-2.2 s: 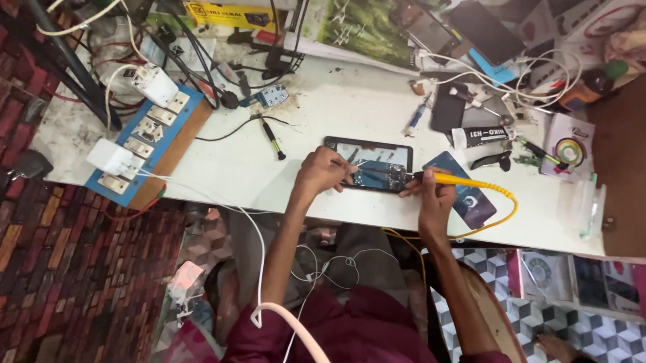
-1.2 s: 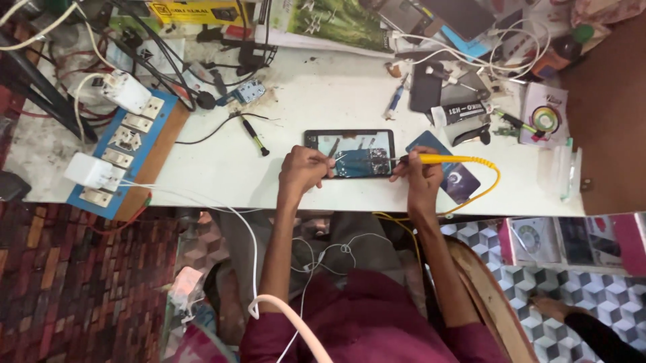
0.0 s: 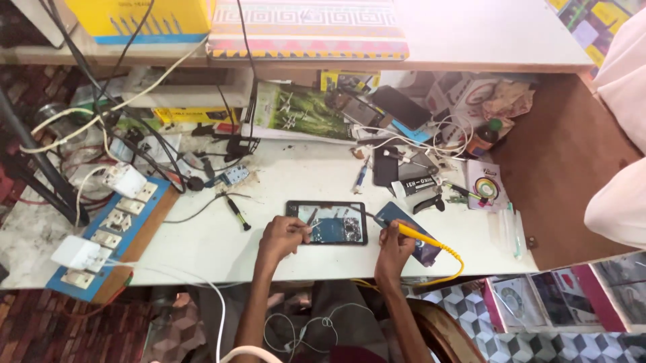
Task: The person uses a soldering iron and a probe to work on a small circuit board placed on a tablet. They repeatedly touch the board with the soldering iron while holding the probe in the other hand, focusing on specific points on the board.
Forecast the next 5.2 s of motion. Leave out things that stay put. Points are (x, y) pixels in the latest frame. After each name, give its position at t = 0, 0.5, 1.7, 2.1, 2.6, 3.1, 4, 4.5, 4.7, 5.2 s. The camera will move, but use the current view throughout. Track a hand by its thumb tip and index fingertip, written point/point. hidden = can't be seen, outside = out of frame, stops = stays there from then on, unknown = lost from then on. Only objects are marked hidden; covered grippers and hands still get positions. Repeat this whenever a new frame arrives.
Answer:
thin metal probe: (313, 226) (311, 228) (317, 226) (322, 224) (321, 230) stops
small blue circuit board: (335, 230) (333, 232) (341, 232) (344, 230) (344, 233) (346, 233) stops
right hand: (395, 219)/(394, 219) (393, 222)/(390, 225) (387, 219)/(388, 223) (405, 224)/(394, 224) (398, 222)/(390, 235) (396, 221)/(391, 237) (398, 220)/(392, 234) (397, 219)/(393, 235) (398, 219)/(393, 235) (387, 217)/(387, 231)

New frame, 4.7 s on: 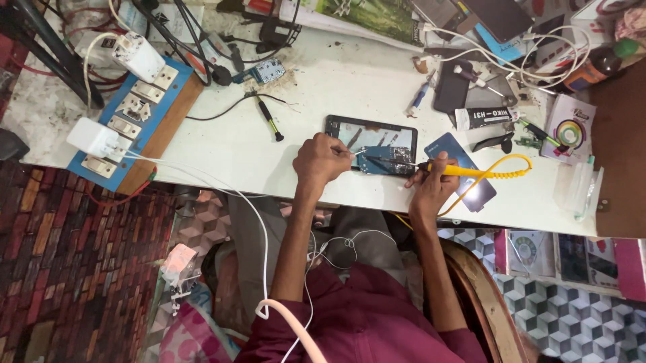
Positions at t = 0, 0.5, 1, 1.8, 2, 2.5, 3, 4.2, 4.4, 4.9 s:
yellow soldering iron: (442, 169) (438, 166) (404, 160) (460, 182) (442, 173) (440, 174) (431, 169) (440, 168) stops
right hand: (446, 155)/(433, 170) (436, 150)/(430, 166) (388, 144)/(397, 161) (443, 176)/(453, 169) (428, 169)/(434, 166) (431, 167)/(446, 157) (420, 167)/(428, 164) (432, 161)/(435, 165) stops

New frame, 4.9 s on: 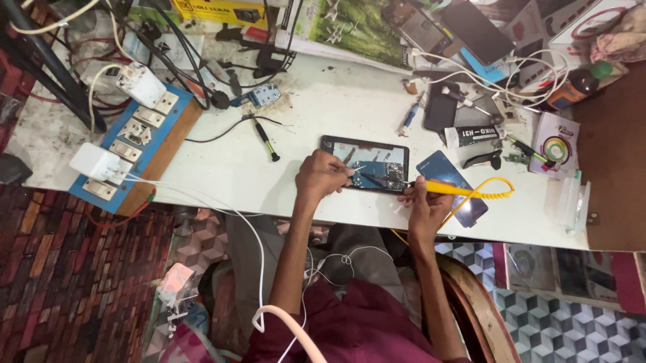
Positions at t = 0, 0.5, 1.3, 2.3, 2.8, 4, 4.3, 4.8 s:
yellow soldering iron: (430, 187) (429, 177) (437, 183) (439, 183) (439, 182) (436, 183) (431, 173) (412, 152)
right hand: (421, 178)/(425, 183) (419, 169)/(430, 170) (430, 173)/(432, 177) (431, 173)/(433, 177) (432, 173)/(432, 179) (429, 172)/(432, 176) (420, 165)/(429, 165) (396, 148)/(406, 157)

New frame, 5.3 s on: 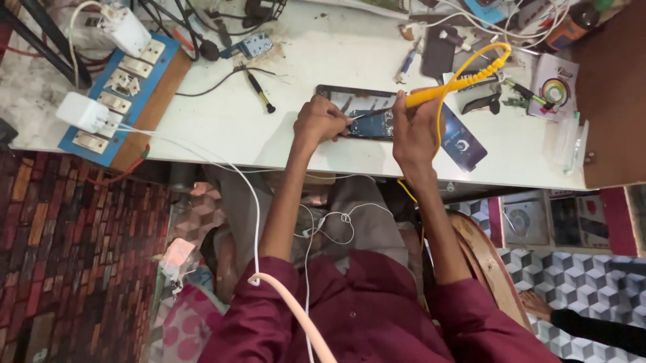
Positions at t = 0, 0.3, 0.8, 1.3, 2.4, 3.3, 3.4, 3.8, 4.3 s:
yellow soldering iron: (416, 98) (429, 108) (442, 123) (451, 130) (474, 145) (456, 139) (455, 139) (451, 142) (440, 143)
thin metal probe: (356, 117) (356, 114) (359, 126) (359, 118) (357, 117) (357, 109) (356, 111) (351, 120) (342, 123)
small blue circuit board: (374, 123) (375, 121) (379, 123) (378, 120) (375, 117) (372, 114) (371, 115) (367, 123) (358, 125)
left hand: (350, 120)/(346, 125) (351, 118)/(346, 122) (348, 128)/(345, 129) (345, 120)/(345, 121) (352, 123)/(349, 125) (349, 113)/(347, 121) (351, 114)/(347, 124) (350, 121)/(343, 131) (337, 128)/(333, 135)
right hand: (400, 94)/(412, 98) (418, 101)/(429, 101) (436, 112)/(440, 112) (445, 117)/(448, 120) (470, 133)/(472, 133) (447, 130)/(454, 133) (446, 131)/(453, 134) (439, 132)/(443, 139) (429, 128)/(431, 133)

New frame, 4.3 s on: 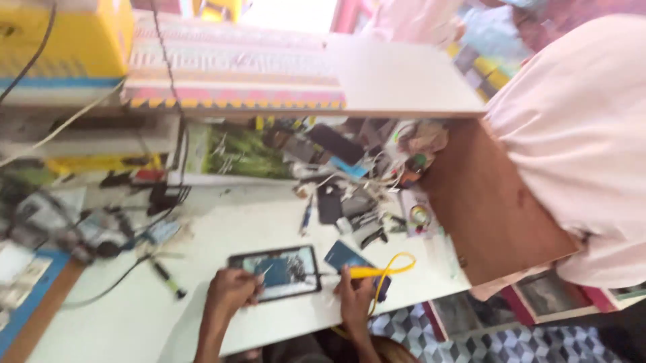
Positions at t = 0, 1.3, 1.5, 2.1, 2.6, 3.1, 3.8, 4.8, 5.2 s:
yellow soldering iron: (357, 272) (372, 263) (368, 267) (362, 266) stops
right hand: (344, 261)/(347, 264) (362, 258)/(367, 262) (357, 263)/(364, 264) (350, 261)/(359, 261) stops

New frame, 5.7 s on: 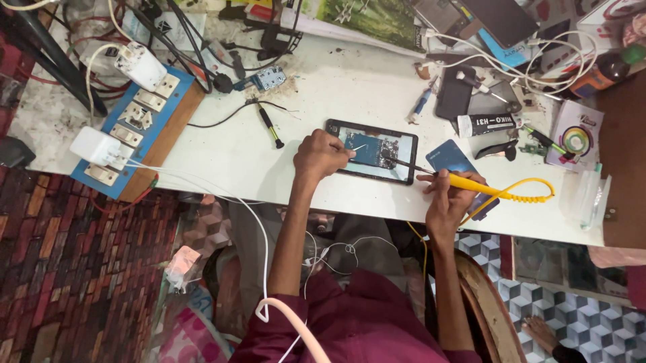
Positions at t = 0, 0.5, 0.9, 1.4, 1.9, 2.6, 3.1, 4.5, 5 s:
yellow soldering iron: (454, 180) (456, 181) (455, 181) (455, 181) (458, 182) (463, 180) (481, 178) (465, 172) (469, 177)
right hand: (444, 170)/(456, 173) (446, 171)/(458, 174) (443, 171)/(457, 173) (443, 169)/(458, 173) (447, 173)/(461, 177) (452, 170)/(463, 174) (478, 169)/(474, 169) (454, 167)/(464, 164) (470, 166)/(461, 170)

